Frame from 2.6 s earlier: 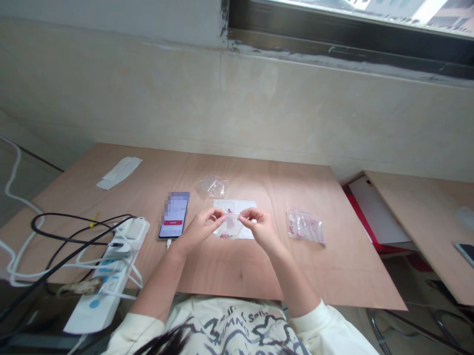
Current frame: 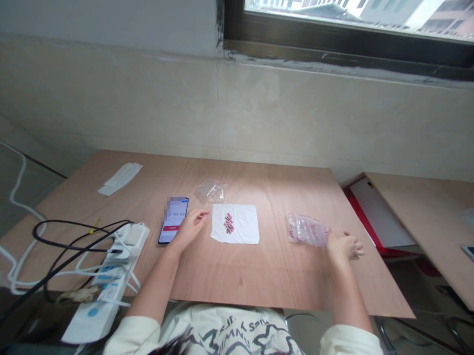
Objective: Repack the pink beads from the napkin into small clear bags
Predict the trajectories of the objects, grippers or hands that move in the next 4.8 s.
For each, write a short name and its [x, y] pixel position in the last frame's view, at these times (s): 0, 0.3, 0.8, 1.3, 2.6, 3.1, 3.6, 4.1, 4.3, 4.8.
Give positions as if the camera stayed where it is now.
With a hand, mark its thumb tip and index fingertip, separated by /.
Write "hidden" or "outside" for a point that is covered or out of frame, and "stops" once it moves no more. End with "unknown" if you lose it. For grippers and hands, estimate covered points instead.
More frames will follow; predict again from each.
small clear zip bag: hidden [215, 192] [233, 215] [221, 240] [224, 243] [220, 243] [219, 239] [224, 242] [222, 233] [220, 228]
left hand: [206, 218]/[210, 214] [210, 191]/[213, 185] [220, 218]/[227, 213] [224, 233]/[219, 245] [226, 247]/[221, 251] [210, 240]/[207, 243] [214, 236]/[225, 227] [224, 255]/[230, 236] [224, 242]/[225, 230] [219, 238]/[219, 226]
right hand: [331, 230]/[341, 232] [288, 218]/[293, 216] [244, 206]/[229, 210] unknown

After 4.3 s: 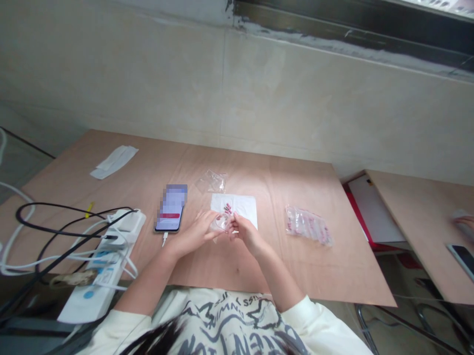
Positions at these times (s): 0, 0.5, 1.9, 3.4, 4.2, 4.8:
small clear zip bag: [221, 223] [218, 218] [218, 219] [216, 214] [217, 215] [218, 217]
left hand: [223, 232]/[225, 220] [217, 227]/[218, 216] [218, 228]/[219, 217] [221, 222]/[221, 210] [218, 223]/[219, 211] [218, 225]/[218, 213]

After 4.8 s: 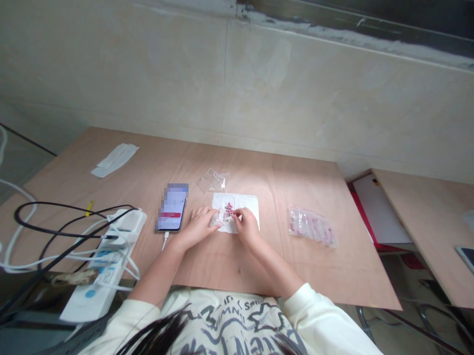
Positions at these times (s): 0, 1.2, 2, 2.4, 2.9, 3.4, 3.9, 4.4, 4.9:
small clear zip bag: [220, 217] [218, 215] [220, 215] [225, 212] [230, 223] [228, 221] [228, 224] [226, 234] [225, 225]
left hand: [220, 225]/[220, 213] [217, 223]/[216, 211] [223, 223]/[222, 213] [226, 222]/[224, 208] [223, 220]/[224, 212] [223, 211]/[222, 211] [223, 216]/[222, 217] [222, 225]/[225, 226] [229, 237]/[230, 215]
right hand: [232, 215]/[230, 216] [234, 212]/[231, 211] [228, 213]/[227, 214] [233, 215]/[230, 214] [240, 217]/[240, 210] [239, 211]/[240, 213] [239, 214]/[239, 219] [229, 234]/[228, 236] [231, 222]/[233, 222]

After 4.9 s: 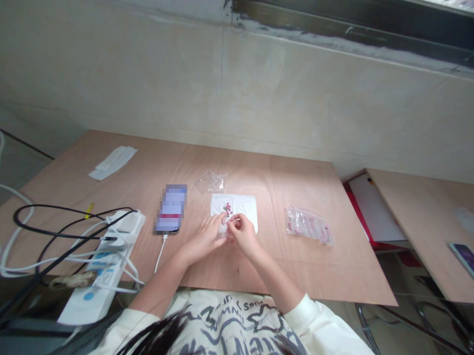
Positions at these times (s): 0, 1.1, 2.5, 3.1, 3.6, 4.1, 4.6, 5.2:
small clear zip bag: [224, 226] [223, 216] [232, 229] [231, 232] [329, 223] [341, 240] [332, 236] [332, 236]
small clear zip bag: hidden hidden hidden hidden hidden hidden [212, 181] [233, 214]
left hand: [227, 237]/[229, 215] [226, 228]/[222, 207] [231, 224]/[232, 227] [228, 225]/[228, 229] [218, 218]/[219, 213] [209, 206]/[209, 203] [208, 188]/[211, 182] [234, 227]/[240, 217]
right hand: [230, 222]/[231, 222] [226, 223]/[223, 222] [235, 221]/[238, 226] [237, 225]/[238, 226] [335, 221]/[334, 222] [352, 230]/[354, 231] [264, 218]/[264, 220] [248, 214]/[232, 209]

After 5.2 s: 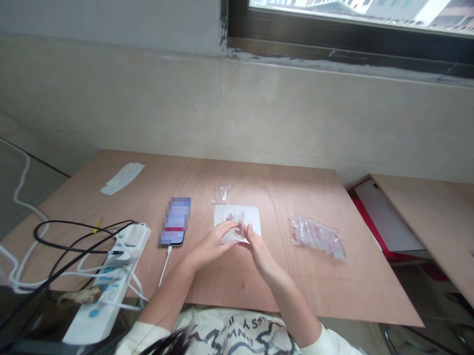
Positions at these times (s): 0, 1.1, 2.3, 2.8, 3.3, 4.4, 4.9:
small clear zip bag: [236, 225] [232, 246] [229, 253] [232, 244] [231, 257] [232, 241] [234, 247]
left hand: [236, 238]/[242, 227] [232, 253]/[232, 262] [223, 251]/[225, 246] [225, 247]/[237, 239] [223, 254]/[234, 246] [183, 207]/[184, 205] [170, 232]/[171, 223]
right hand: [250, 224]/[234, 220] [233, 249]/[232, 258] [236, 255]/[239, 260] [233, 252]/[233, 253] [235, 257]/[236, 255] [237, 238]/[239, 240] [237, 242]/[239, 244]

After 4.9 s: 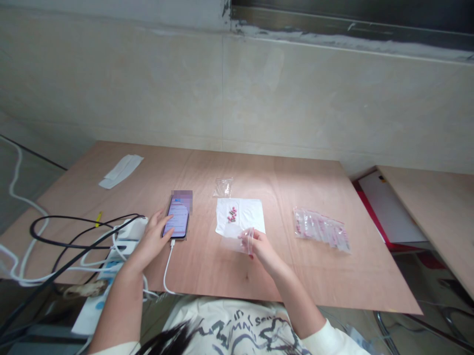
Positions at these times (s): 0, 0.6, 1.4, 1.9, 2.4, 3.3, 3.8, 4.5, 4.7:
small clear zip bag: [238, 242] [239, 238] [229, 233] [230, 238] [223, 224] [224, 221] stops
left hand: [172, 226]/[173, 217] [174, 236]/[179, 231] [227, 241]/[225, 212] [222, 236]/[225, 237] [223, 234]/[224, 215] [225, 228]/[225, 213] stops
right hand: [241, 236]/[243, 238] [244, 234]/[246, 236] [236, 231]/[234, 233] [238, 231]/[237, 237] [238, 217]/[236, 219] [231, 218]/[228, 217] [238, 211]/[235, 210] [239, 209]/[233, 205] [239, 209]/[232, 209]

